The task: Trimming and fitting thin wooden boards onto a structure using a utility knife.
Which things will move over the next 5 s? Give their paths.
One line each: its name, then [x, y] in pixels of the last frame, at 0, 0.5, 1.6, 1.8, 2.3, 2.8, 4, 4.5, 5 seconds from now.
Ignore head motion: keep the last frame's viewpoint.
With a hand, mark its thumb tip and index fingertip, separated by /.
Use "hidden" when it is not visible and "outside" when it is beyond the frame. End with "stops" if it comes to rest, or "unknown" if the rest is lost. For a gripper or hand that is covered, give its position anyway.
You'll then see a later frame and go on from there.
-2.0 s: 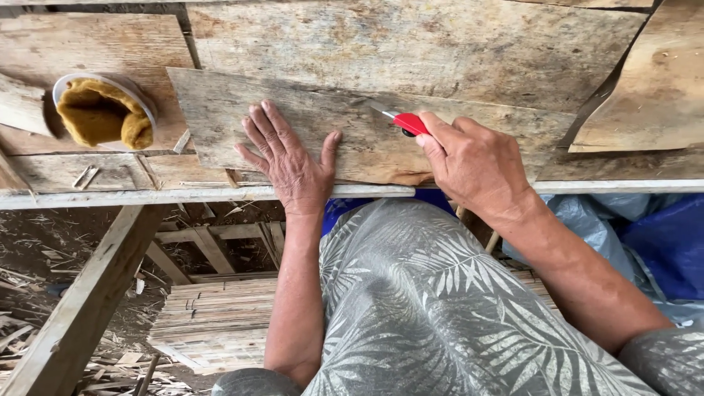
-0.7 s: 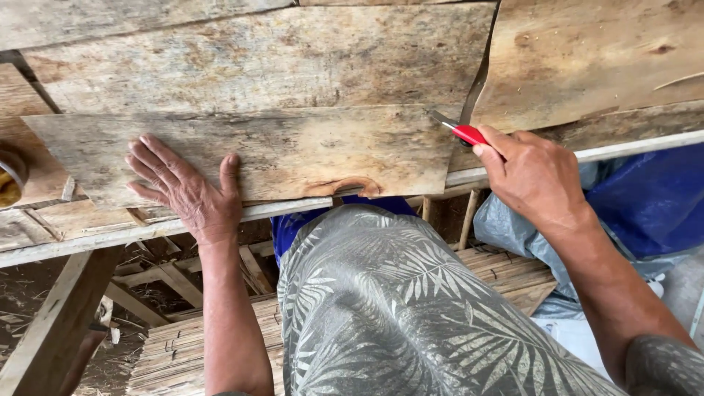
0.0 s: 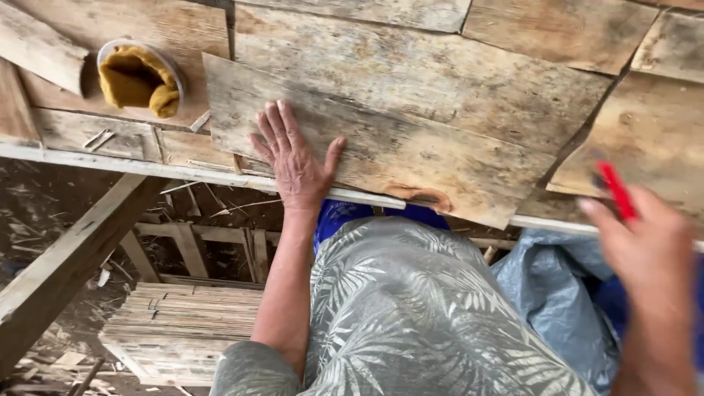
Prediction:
red utility knife: [616, 190] [443, 127] [554, 230] [576, 271] outside outside [485, 224] [485, 221] [488, 154]
thin wooden board with a knot notch: [368, 143] [367, 146] [410, 145] [375, 157] [453, 216] [496, 229] [299, 178] [296, 183] [271, 181]
long narrow wood sliver: hidden hidden [516, 206] [538, 264] hidden hidden hidden hidden hidden
left hand: [344, 140]/[277, 106] [317, 140]/[248, 126] [401, 180]/[391, 170] [357, 183]/[345, 171] [397, 269]/[394, 254] [429, 281]/[421, 269] [332, 197]/[312, 185] [345, 218]/[292, 216] [321, 219]/[295, 211]
right hand: [581, 197]/[597, 185] [451, 147]/[454, 139] [506, 244]/[514, 242] [528, 263]/[532, 263] [610, 385]/[613, 348] outside [460, 237]/[468, 233] [461, 232]/[469, 231] [468, 180]/[478, 180]

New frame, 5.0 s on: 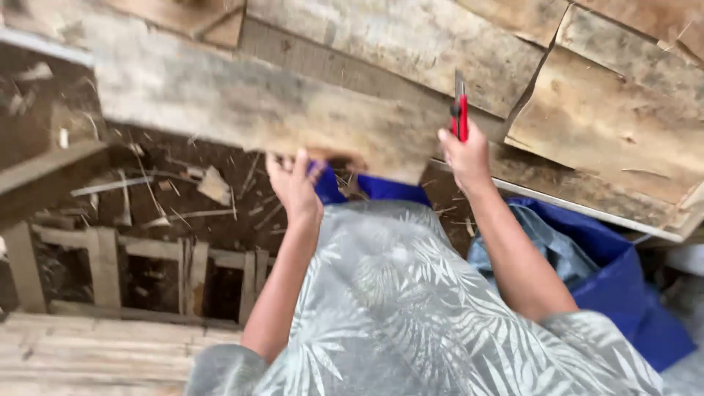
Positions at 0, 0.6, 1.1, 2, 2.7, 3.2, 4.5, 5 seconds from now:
red utility knife: [461, 112] [454, 94] [416, 85] [434, 89] [498, 109] [392, 75] [473, 139] [510, 132]
thin wooden board with a knot notch: [264, 110] [264, 94] [255, 97] [271, 96] [269, 93] [265, 99] [278, 114] [359, 104]
left hand: [308, 156]/[280, 149] [416, 127]/[391, 94] [416, 129]/[392, 90] [415, 126]/[393, 91] [415, 120]/[380, 94] [348, 132]/[331, 139] [343, 166]/[331, 162] [344, 137]/[338, 140]
right hand: [443, 138]/[451, 137] [447, 99]/[444, 82] [423, 88]/[410, 77] [446, 92]/[434, 82] [492, 119]/[486, 102] [405, 81]/[404, 70] [450, 151]/[460, 144] [492, 142]/[510, 127]

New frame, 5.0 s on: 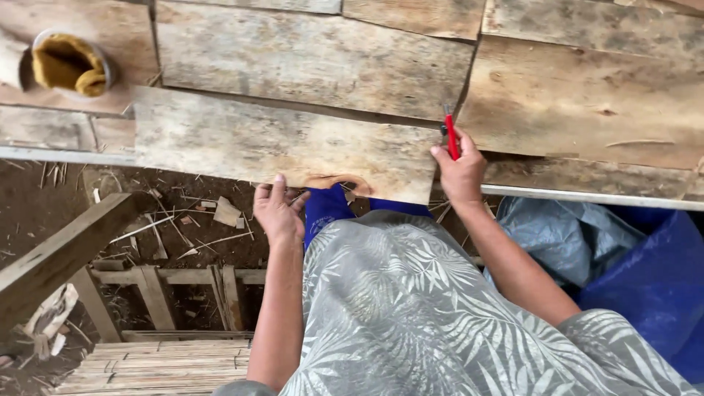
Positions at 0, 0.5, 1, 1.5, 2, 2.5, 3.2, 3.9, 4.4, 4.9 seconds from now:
red utility knife: [451, 134] [436, 156] [468, 141] [463, 130] [458, 126] stops
thin wooden board with a knot notch: [284, 143] [290, 143] [291, 144] [290, 143] [292, 135] [295, 138] [297, 138] [299, 144] [299, 144] [297, 150]
left hand: [278, 177]/[275, 180] [285, 176]/[282, 182] [286, 176]/[281, 184] [287, 176]/[283, 183] [290, 170]/[285, 179] [293, 169]/[288, 182] [290, 167]/[292, 178] [267, 167]/[229, 179] [183, 136]/[144, 139] [160, 153]/[151, 155]
right hand: [434, 147]/[449, 129] [428, 165]/[437, 154] [459, 145]/[468, 136] [453, 140]/[466, 121] [455, 141]/[476, 104] [452, 142]/[470, 101] [448, 138]/[474, 99] stops

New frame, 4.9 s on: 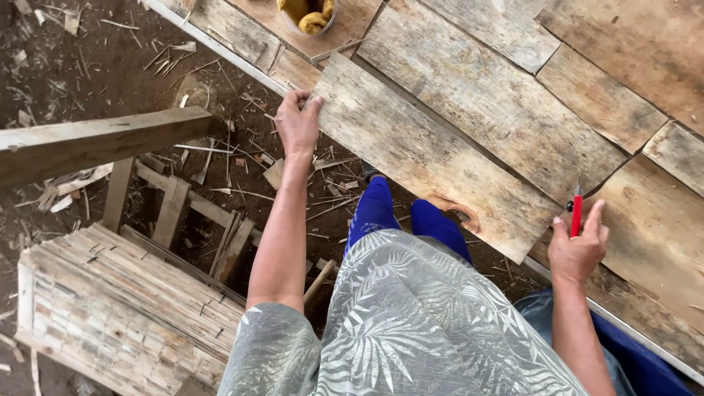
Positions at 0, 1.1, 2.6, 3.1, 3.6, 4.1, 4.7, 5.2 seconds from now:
red utility knife: [575, 211] [586, 224] [583, 237] [579, 230] [580, 230] [594, 261] [577, 241] [566, 236]
thin wooden board with a knot notch: [429, 157] [425, 148] [439, 162] [435, 155] [448, 159] [478, 169] [473, 164] [478, 168]
left hand: [321, 98]/[313, 96] [323, 94]/[314, 83] [416, 124]/[416, 89] [498, 181]/[502, 147] [541, 213]/[563, 192] [541, 215]/[560, 204] [544, 228]/[564, 204] [538, 232]/[564, 207]
right hand: [558, 218]/[607, 202] [564, 228]/[576, 224] [554, 235]/[567, 239] [553, 226]/[566, 231] [557, 227]/[569, 234] [584, 271]/[605, 256] [561, 255]/[590, 238] [548, 255]/[578, 240]

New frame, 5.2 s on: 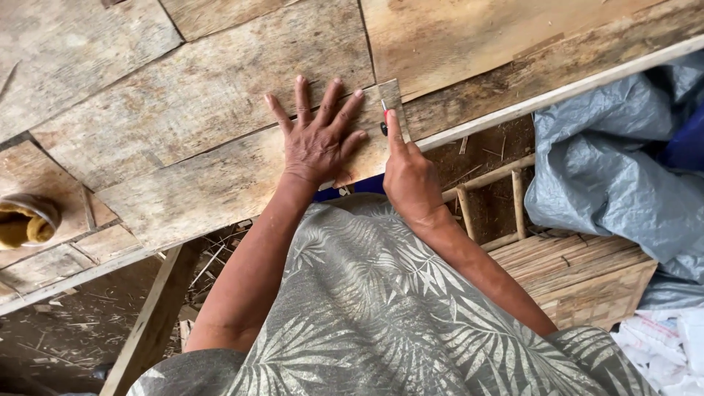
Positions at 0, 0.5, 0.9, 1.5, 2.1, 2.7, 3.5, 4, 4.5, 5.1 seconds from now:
red utility knife: [386, 121] [392, 135] [391, 122] [387, 118] [391, 135] [389, 120] [391, 138] [387, 122] stops
right hand: [393, 151]/[396, 114] [399, 171]/[397, 130] [402, 153]/[397, 115] [397, 147]/[396, 109] [401, 161]/[401, 123] [398, 146]/[396, 108] [398, 167]/[399, 128] [399, 150]/[397, 113] stops

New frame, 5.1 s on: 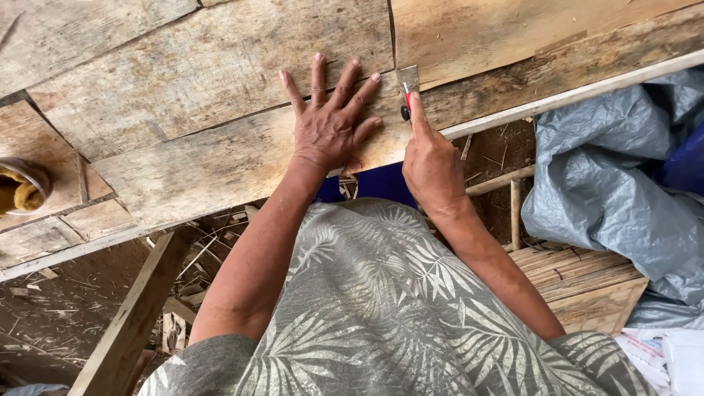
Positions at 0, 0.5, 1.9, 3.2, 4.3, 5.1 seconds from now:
red utility knife: [408, 105] [407, 139] [431, 49] [423, 94] [353, 127] [123, 219]
thin wooden board with a knot notch: [259, 152] [258, 159] [251, 156] [246, 161] [248, 172] [238, 179]
left hand: [384, 122]/[378, 73] [385, 123]/[378, 72] [376, 117]/[376, 77] [362, 109]/[344, 91] [239, 178]/[173, 183] [238, 175]/[175, 185]
right hand: [415, 132]/[417, 93] [419, 161]/[417, 120] [401, 79]/[414, 66] [422, 97]/[420, 95] [352, 143]/[358, 135] [144, 215]/[107, 221]

